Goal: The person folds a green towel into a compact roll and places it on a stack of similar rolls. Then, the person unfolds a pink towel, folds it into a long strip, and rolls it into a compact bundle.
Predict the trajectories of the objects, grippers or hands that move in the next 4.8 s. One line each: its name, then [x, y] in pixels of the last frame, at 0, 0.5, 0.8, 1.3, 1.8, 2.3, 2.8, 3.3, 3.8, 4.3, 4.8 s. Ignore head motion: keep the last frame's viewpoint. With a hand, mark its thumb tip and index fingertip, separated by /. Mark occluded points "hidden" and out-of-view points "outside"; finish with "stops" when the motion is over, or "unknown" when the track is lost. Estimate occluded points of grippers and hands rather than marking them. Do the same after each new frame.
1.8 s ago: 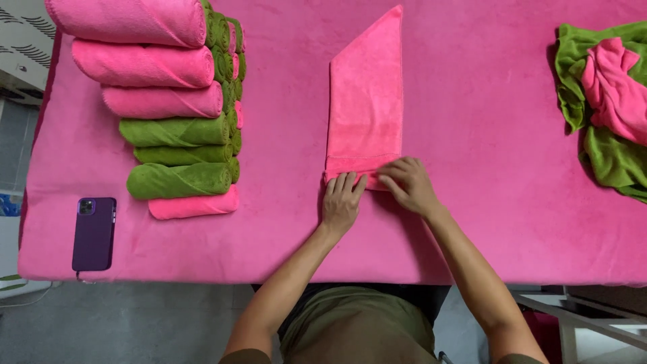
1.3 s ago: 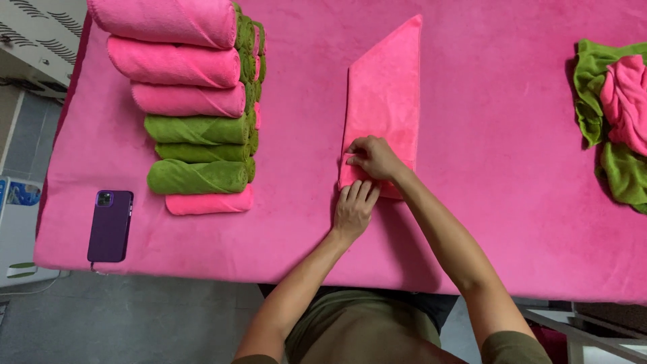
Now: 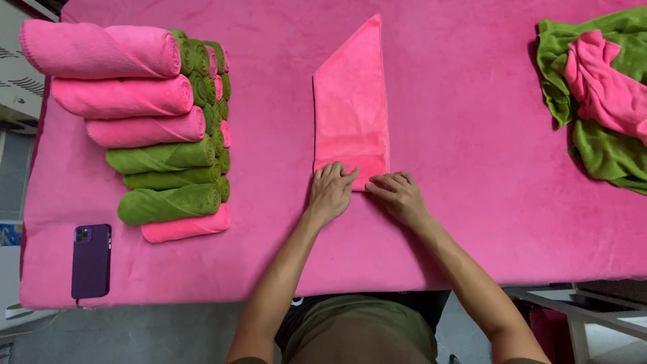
pink towel: [351, 118] [353, 119] [354, 130] [355, 134] [353, 131] [353, 129] [354, 125] [354, 137] [355, 133] [354, 131] [356, 144]
left hand: [348, 184]/[360, 172] [345, 183]/[356, 173] [349, 193]/[356, 182] [347, 201]/[354, 194] [350, 188]/[353, 188] [348, 194]/[359, 177] [356, 175]/[359, 167] [350, 196]/[360, 184] [359, 181]/[363, 173] [363, 183]/[361, 165] [358, 188]/[359, 174]
right hand: [375, 191]/[368, 188] [368, 180]/[366, 174] [371, 192]/[368, 185] [377, 177]/[376, 169] [370, 200]/[359, 191] [364, 180]/[360, 176] [372, 182]/[369, 173] [371, 192]/[372, 185] [371, 187]/[369, 176] [374, 175]/[372, 166] [373, 176]/[368, 174]

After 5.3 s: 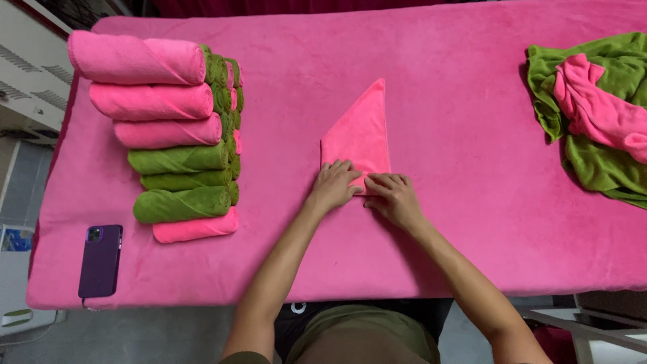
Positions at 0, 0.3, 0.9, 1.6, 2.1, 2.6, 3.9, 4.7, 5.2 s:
pink towel: [357, 150] [355, 150] [354, 159] [362, 167] [364, 160] [359, 163] [359, 171] [345, 176] [343, 171]
left hand: [361, 189]/[363, 177] [358, 191]/[362, 170] [360, 207]/[358, 200] [364, 197]/[360, 196] [359, 166]/[355, 168] [363, 183]/[352, 177] [360, 150]/[352, 140] [366, 184]/[357, 189] [383, 163]/[374, 133]
right hand: [368, 201]/[363, 181] [367, 189]/[361, 173] [347, 181]/[334, 176] [334, 163]/[322, 159] [367, 197]/[363, 178] [360, 191]/[357, 178] [367, 192]/[364, 171] [386, 184]/[382, 176] [383, 168]/[391, 153]

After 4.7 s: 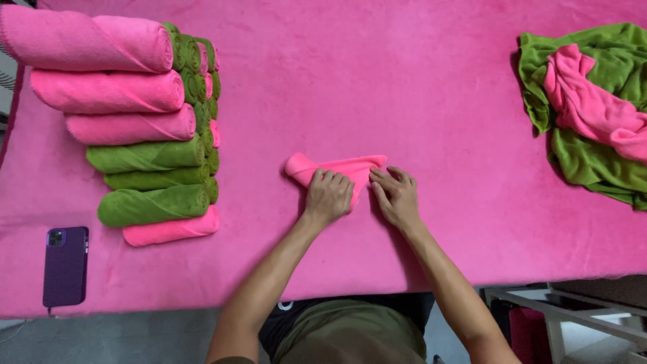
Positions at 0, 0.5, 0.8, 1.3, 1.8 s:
left hand: [354, 184]/[344, 189] [371, 161]/[362, 130] [378, 145]/[360, 112] [339, 205]/[338, 201] [353, 205]/[350, 204]
right hand: [374, 183]/[369, 175] [371, 166]/[379, 150] [366, 171]/[367, 161] [348, 202]/[350, 201] [361, 184]/[368, 180]

